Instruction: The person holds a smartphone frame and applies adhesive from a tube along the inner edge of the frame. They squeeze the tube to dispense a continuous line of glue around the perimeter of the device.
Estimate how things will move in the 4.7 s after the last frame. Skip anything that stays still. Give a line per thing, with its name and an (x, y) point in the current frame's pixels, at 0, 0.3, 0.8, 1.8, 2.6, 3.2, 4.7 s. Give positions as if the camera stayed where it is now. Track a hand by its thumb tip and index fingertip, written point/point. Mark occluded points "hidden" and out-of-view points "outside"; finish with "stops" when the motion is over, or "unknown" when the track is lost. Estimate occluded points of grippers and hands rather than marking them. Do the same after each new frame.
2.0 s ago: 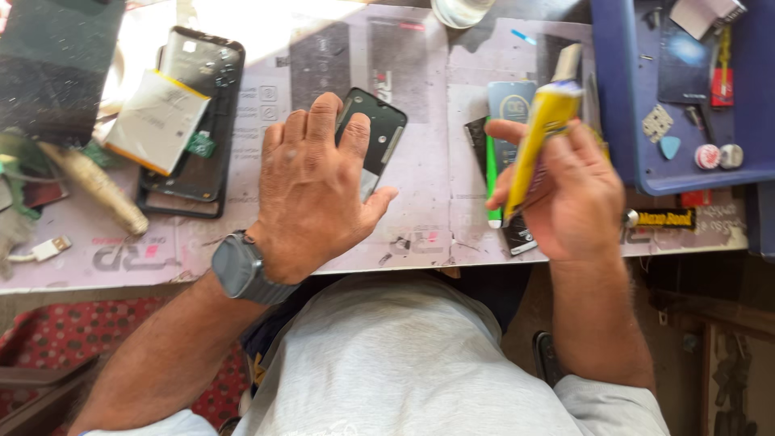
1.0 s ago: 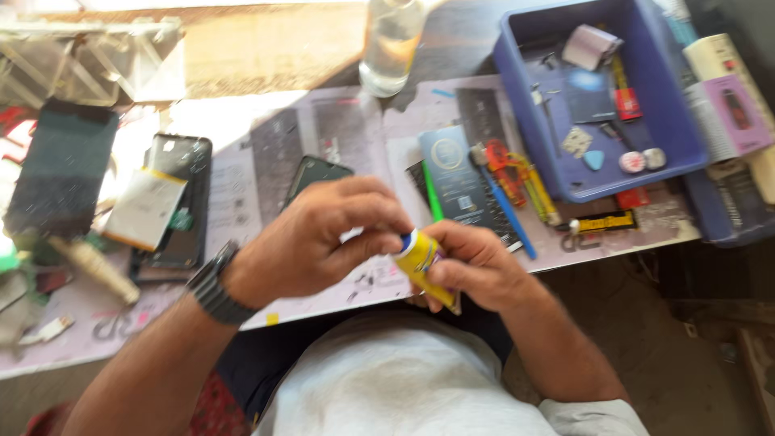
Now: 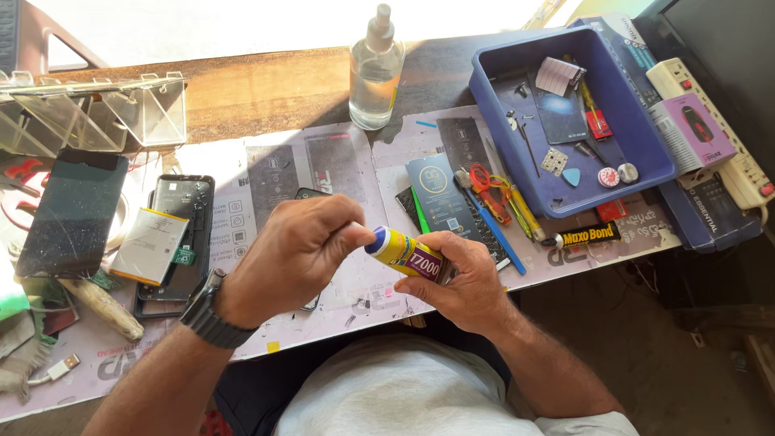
yellow T7000 glue tube: (409, 256) (414, 249) (451, 229) (376, 231) (318, 222) (416, 188) (396, 230)
black and silver smartphone frame: (310, 196) (310, 196) (310, 196) (310, 196) (310, 196) (310, 196) (245, 233)
left hand: (375, 234)/(358, 231) (383, 228)/(350, 225) (352, 197)/(342, 197) (389, 247)/(378, 235) (336, 219)/(330, 206) (328, 241)/(299, 210) (258, 189)/(294, 181)
right hand: (395, 291)/(411, 250) (405, 280)/(418, 242) (439, 255)/(460, 225) (402, 255)/(400, 232) (383, 230)/(372, 217) (458, 192)/(435, 188) (438, 222)/(423, 217)

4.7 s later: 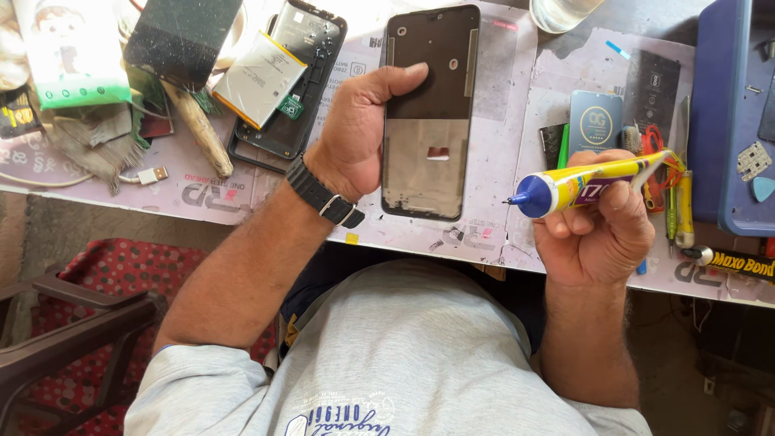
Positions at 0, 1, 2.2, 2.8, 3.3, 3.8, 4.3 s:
yellow T7000 glue tube: (590, 183) (546, 112) (611, 127) (515, 157) stops
black and silver smartphone frame: (429, 114) (435, 62) (458, 67) (447, 112) stops
left hand: (419, 62)/(457, 70) (426, 5)/(486, 39) (451, 30)/(494, 63) (438, 93)/(425, 37) (475, 377)/(513, 321) outside/(513, 404) unknown
right hand: (624, 191)/(606, 177) (621, 68)/(560, 108) (725, 141)/(648, 107) (516, 276)/(538, 183) (566, 395)/(561, 300) (582, 400)/(576, 330) (543, 307)/(546, 263)

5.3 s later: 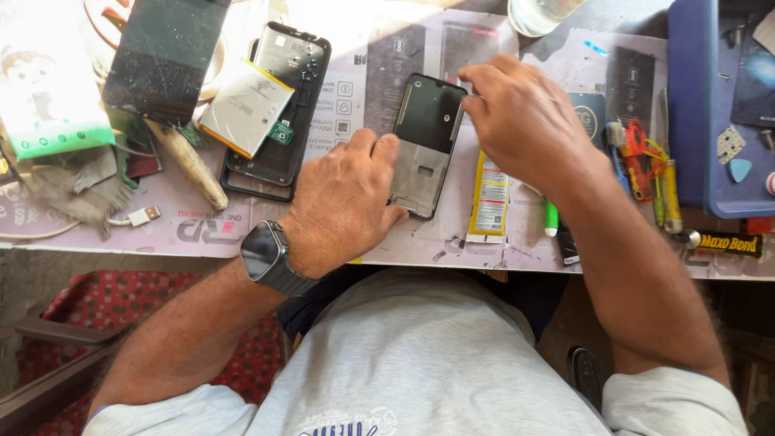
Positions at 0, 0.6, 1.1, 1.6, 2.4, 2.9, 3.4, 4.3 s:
yellow T7000 glue tube: (490, 191) (490, 191) (490, 191) (488, 203) (549, 162) (533, 135) (515, 165) (535, 163)
black and silver smartphone frame: (424, 145) (428, 158) (446, 127) (442, 106) (445, 111) (441, 110) (440, 110) (445, 113)
left hand: (403, 219)/(390, 145) (439, 158)/(385, 59) (445, 82)/(483, 104) (437, 39)/(476, 73) (426, 51)/(479, 77) (424, 63)/(472, 81) (422, 61)/(473, 80) (422, 70)/(473, 83)
right hand: (469, 98)/(468, 81) (464, 96)/(462, 91) (501, 39)/(503, 41) (506, 215)/(468, 190) (569, 167)/(545, 150) (607, 111)/(551, 131) (488, 160)/(517, 151) (566, 146)/(543, 154)

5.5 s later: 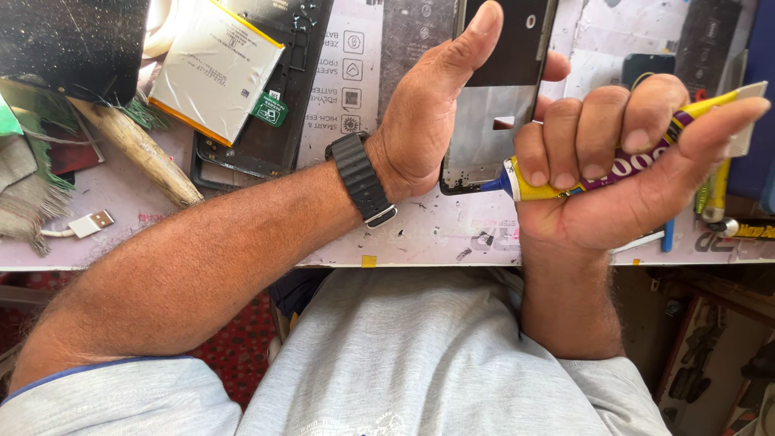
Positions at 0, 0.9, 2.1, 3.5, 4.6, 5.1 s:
yellow T7000 glue tube: (624, 160) (594, 169) (591, 226) (576, 192) (577, 203) (580, 202)
black and silver smartphone frame: (496, 85) (490, 79) (512, 70) (484, 66) (496, 62) (499, 62)
left hand: (482, 6)/(551, 59) (461, 11)/(533, 33) (462, 13)/(539, 41) (439, 10)/(522, 26) (452, 3)/(532, 30) (453, 2)/(531, 31)
right hand: (769, 121)/(626, 160) (700, 145)/(582, 164) (578, 221)/(571, 194) (557, 174)/(544, 163) (552, 181)/(546, 169) (554, 182)/(545, 171)

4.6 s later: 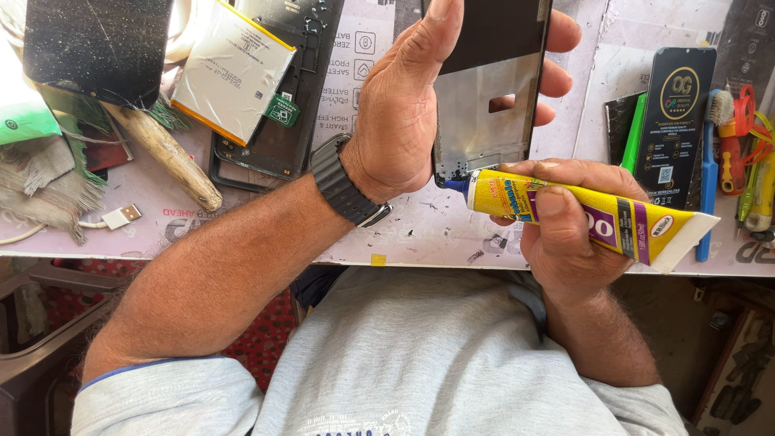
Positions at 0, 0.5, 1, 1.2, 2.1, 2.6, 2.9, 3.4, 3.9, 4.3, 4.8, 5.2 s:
left hand: (435, 8)/(531, 30) (437, 6)/(531, 31) (438, 6)/(531, 31) (435, 5)/(529, 30) (433, 11)/(528, 36) (431, 14)/(527, 39) (432, 15)/(528, 41) (436, 18)/(529, 40) (434, 25)/(526, 42) (434, 20)/(524, 41) (430, 25)/(523, 43) (435, 27)/(522, 44)

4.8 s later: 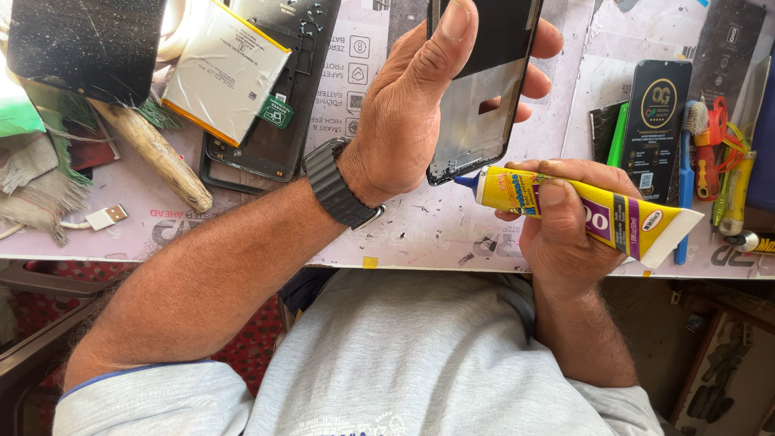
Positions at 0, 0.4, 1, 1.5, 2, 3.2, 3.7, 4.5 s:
left hand: (443, 23)/(528, 45) (448, 26)/(527, 46) (451, 27)/(528, 47) (453, 28)/(526, 40) (457, 33)/(527, 44) (453, 29)/(525, 44) stops

